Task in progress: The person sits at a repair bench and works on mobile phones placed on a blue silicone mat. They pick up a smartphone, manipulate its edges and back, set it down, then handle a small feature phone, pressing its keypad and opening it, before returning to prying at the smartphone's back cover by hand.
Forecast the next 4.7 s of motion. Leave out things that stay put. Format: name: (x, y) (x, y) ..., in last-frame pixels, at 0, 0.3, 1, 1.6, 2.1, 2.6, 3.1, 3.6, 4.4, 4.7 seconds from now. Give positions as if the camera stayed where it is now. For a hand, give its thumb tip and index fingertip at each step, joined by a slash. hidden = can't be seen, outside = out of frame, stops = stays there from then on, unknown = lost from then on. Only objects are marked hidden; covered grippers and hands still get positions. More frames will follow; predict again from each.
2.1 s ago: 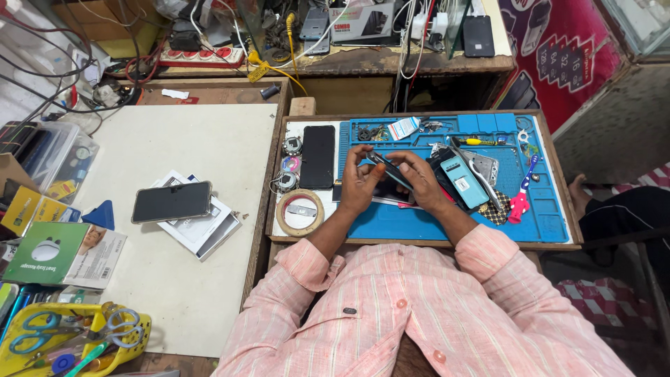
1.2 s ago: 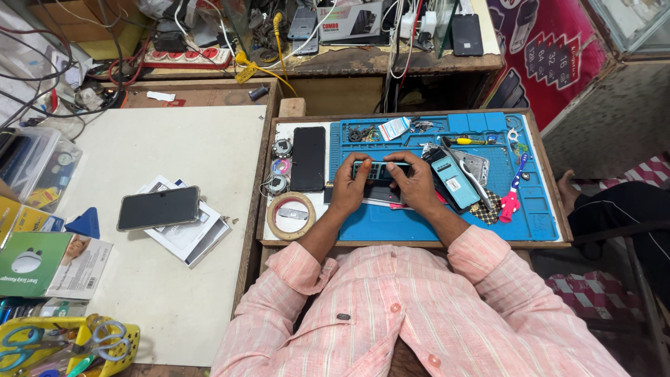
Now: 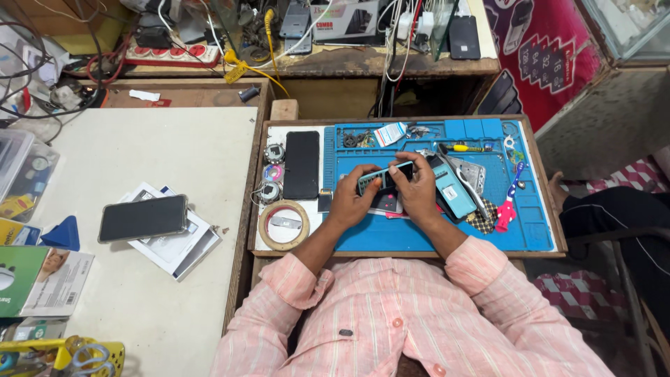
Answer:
light blue keypad feature phone: (384, 178) (388, 176) (374, 163) (366, 158) (366, 160) (369, 160) (372, 163) (370, 161) (366, 160) (364, 160)
left hand: (379, 179)/(378, 170) (365, 165)/(385, 164) (382, 176)/(363, 140) (383, 172)/(350, 134) (381, 173)/(350, 136) (386, 174)/(353, 136) (388, 175)/(354, 137) (386, 172)/(353, 136) (381, 173)/(350, 137) (379, 169)/(349, 139)
right hand: (388, 162)/(392, 149) (394, 158)/(396, 142) (384, 173)/(385, 155) (387, 184)/(383, 171) (383, 184)/(381, 171) (387, 183)/(390, 180) (392, 185)/(395, 182) (390, 182)/(391, 178) (385, 182)/(387, 177) (383, 179)/(383, 174)

